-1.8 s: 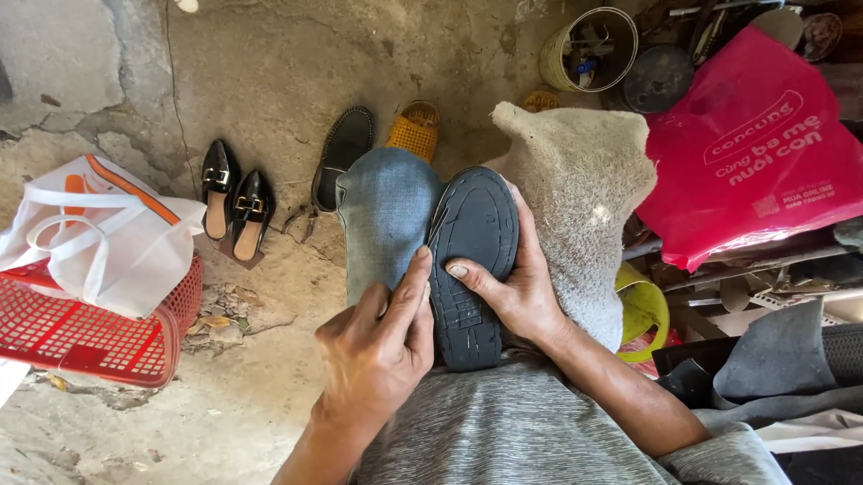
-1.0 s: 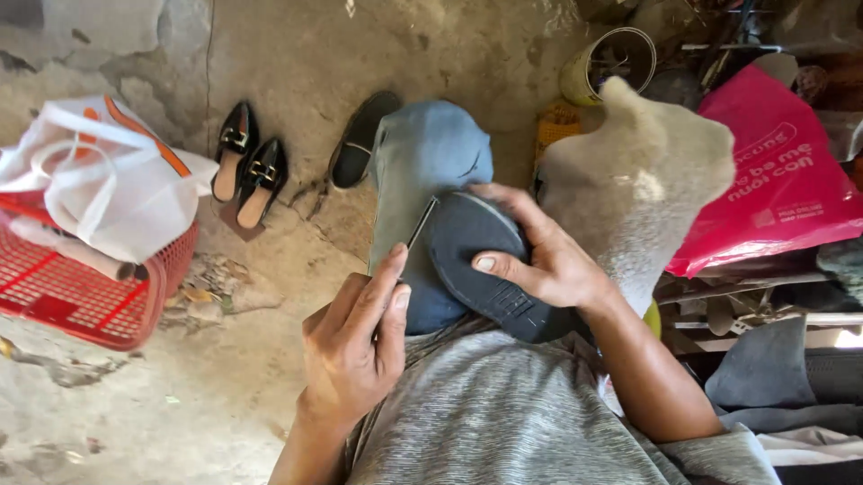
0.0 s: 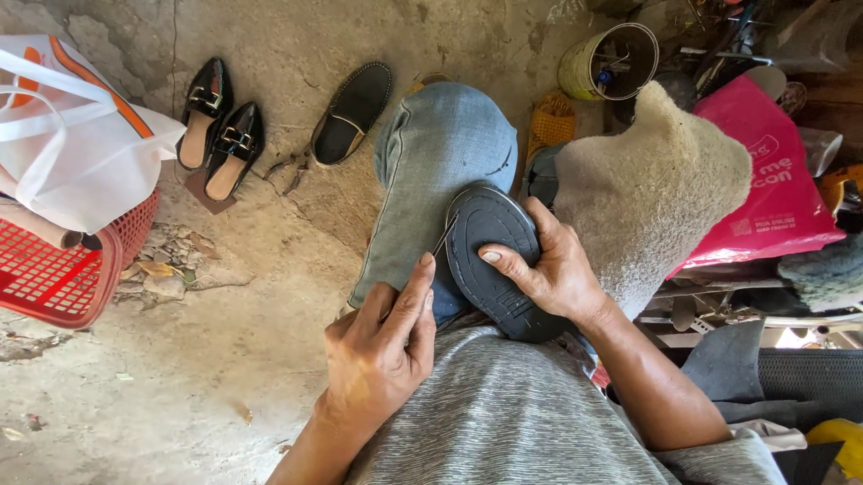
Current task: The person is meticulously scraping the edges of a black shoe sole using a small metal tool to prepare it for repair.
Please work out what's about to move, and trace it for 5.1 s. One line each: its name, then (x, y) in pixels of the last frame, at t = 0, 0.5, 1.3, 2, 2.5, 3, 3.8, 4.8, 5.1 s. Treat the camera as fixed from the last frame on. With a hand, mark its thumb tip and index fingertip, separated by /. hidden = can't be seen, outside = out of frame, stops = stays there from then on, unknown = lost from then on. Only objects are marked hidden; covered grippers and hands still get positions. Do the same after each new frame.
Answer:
black shoe with rubber sole: (499, 263) (502, 257) (507, 244) (529, 242) (507, 240) (548, 262) (567, 200) (551, 190) (554, 182)
metal scraping tool with wooden handle: (436, 252) (437, 236) (424, 240) (413, 244) (387, 222) (448, 220) (439, 232) (417, 269) (418, 265)
left hand: (428, 293)/(428, 261) (418, 275)/(432, 244) (418, 260)/(426, 223) (395, 285)/(406, 250) (406, 241)/(405, 195) (462, 227)/(460, 193) (448, 249)/(439, 222) (406, 304)/(407, 279) (408, 301)/(408, 273)
right hand: (487, 252)/(514, 233) (484, 244)/(505, 225) (478, 220)/(503, 204) (481, 235)/(503, 203) (462, 244)/(488, 198) (506, 321)/(485, 336) (522, 216)/(491, 219) (492, 234)/(488, 218) (496, 231)/(516, 197)

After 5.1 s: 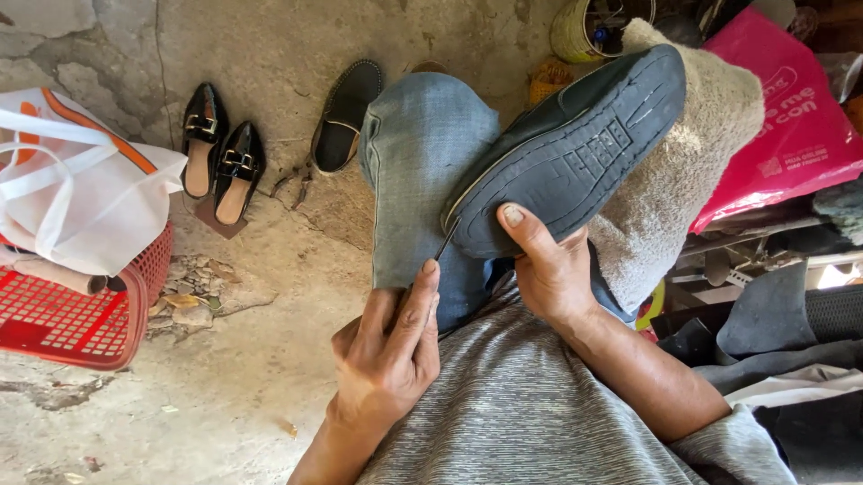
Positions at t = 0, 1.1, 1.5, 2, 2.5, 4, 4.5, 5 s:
black shoe with rubber sole: (566, 151) (567, 135) (573, 128) (573, 123) (573, 127) (569, 126) (573, 126) (564, 131)
metal scraping tool with wooden handle: (438, 257) (426, 267) (445, 231) (475, 181) (475, 183) (482, 175) (502, 164) (469, 200)
left hand: (433, 296)/(429, 268) (420, 303)/(422, 278) (434, 269)/(439, 241) (449, 223)/(475, 192) (442, 219)/(475, 191) (450, 213)/(486, 178) (472, 205)/(503, 173) (513, 193)/(547, 152)
right hand: (513, 211)/(528, 173) (503, 200)/(507, 174) (509, 195)/(511, 175) (501, 199)/(505, 168) (498, 206)/(494, 179) (495, 208)/(488, 179) (501, 204)/(499, 168) (497, 215)/(494, 170)

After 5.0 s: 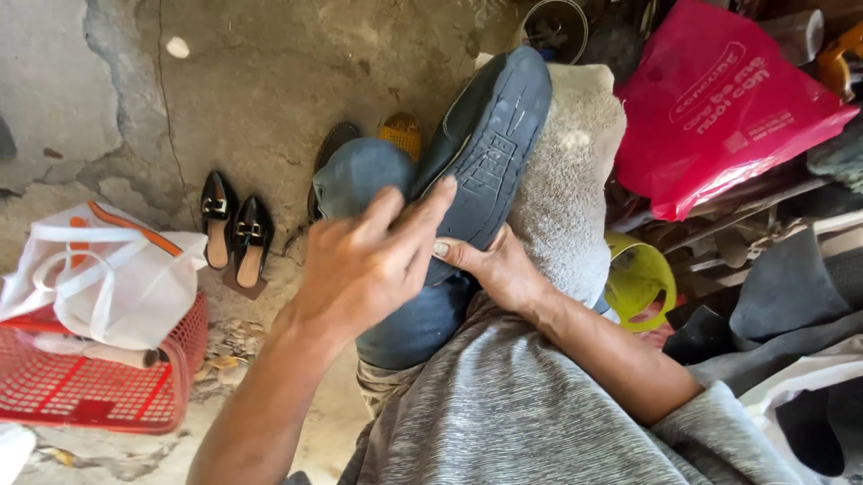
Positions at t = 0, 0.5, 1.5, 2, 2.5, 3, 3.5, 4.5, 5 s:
black shoe with rubber sole: (485, 159) (532, 140) (617, 333) (599, 330) (624, 389) (619, 401) (580, 401) (572, 372) (602, 408)
metal scraping tool with wooden handle: (389, 240) (351, 285) (400, 414) (394, 400) outside outside (424, 450) (445, 420) (484, 436)
left hand: (434, 225)/(445, 187) (407, 302)/(361, 258) (523, 417)/(517, 347) (512, 393)/(505, 339) (580, 469)/(610, 445) outside/(662, 451) (533, 408)/(503, 353) (531, 393)/(492, 338) (559, 408)/(526, 355)
right hand: (440, 245)/(437, 204) (470, 261)/(444, 179) (617, 372)/(633, 214) (603, 370)/(618, 229) (599, 409)/(614, 277) (608, 409)/(596, 260) (669, 466)/(776, 429) outside/(807, 464) (670, 429)/(697, 433)

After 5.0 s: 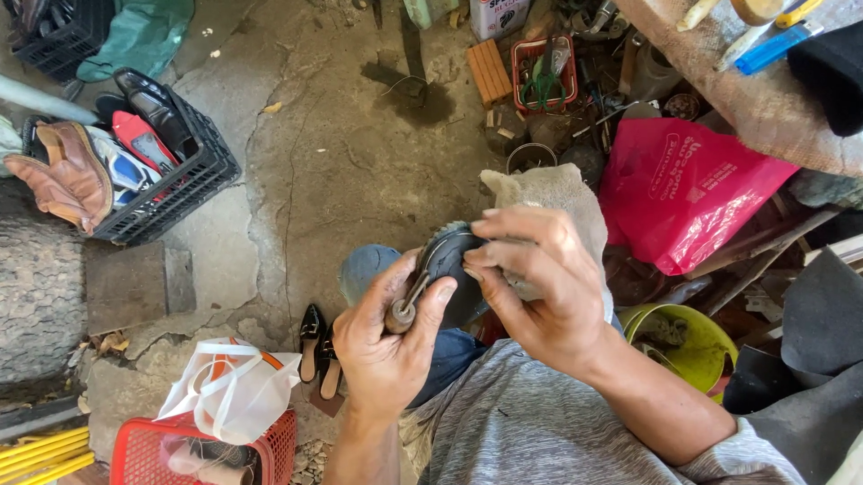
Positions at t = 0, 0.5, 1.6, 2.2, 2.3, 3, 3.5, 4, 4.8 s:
black shoe with rubber sole: (452, 269) (442, 270) (433, 311) (435, 299) (434, 308) (432, 314) (436, 312) (433, 312) (429, 315)
metal scraping tool with wooden handle: (407, 304) (419, 313) (359, 329) (393, 319) (393, 319) (392, 328) (396, 328) (388, 314) (380, 319)
left hand: (446, 289)/(420, 257) (447, 295)/(422, 256) (358, 342)/(355, 317) (394, 348)/(386, 323) (394, 348)/(386, 322) (397, 359)/(385, 334) (407, 359)/(391, 333) (398, 339)/(382, 314) (377, 302)/(364, 275)
right hand: (475, 264)/(478, 256) (470, 272)/(477, 267) (405, 309)/(416, 286) (426, 263)/(444, 252) (423, 277)/(441, 263) (423, 291)/(441, 276) (424, 290)/(445, 278) (424, 294)/(442, 279) (416, 301)/(432, 283)

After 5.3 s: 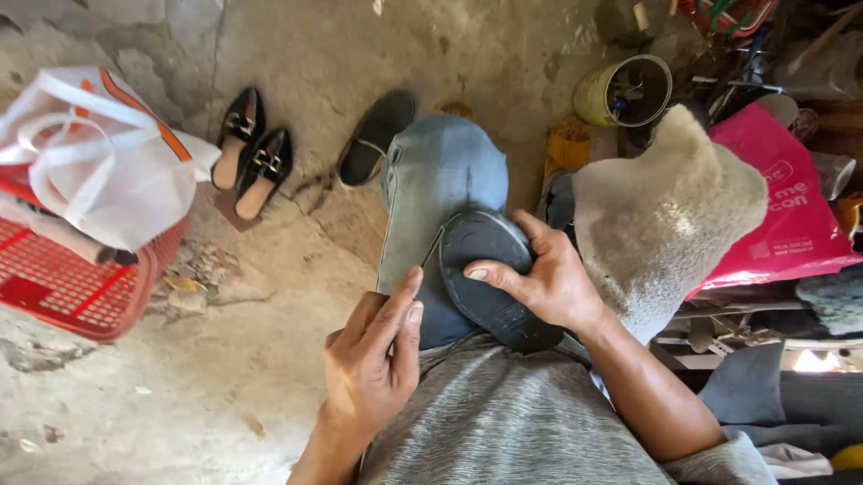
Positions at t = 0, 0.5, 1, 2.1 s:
black shoe with rubber sole: (496, 279) (492, 276) (494, 272) (545, 269)
metal scraping tool with wooden handle: (422, 264) (427, 274) (435, 256) (443, 247)
left hand: (415, 311)/(414, 277) (423, 316)/(421, 280) (416, 294)/(425, 265) (462, 266)/(447, 237)
right hand: (472, 273)/(492, 246) (473, 265)/(494, 244) (470, 273)/(494, 249) (541, 318)/(501, 357)

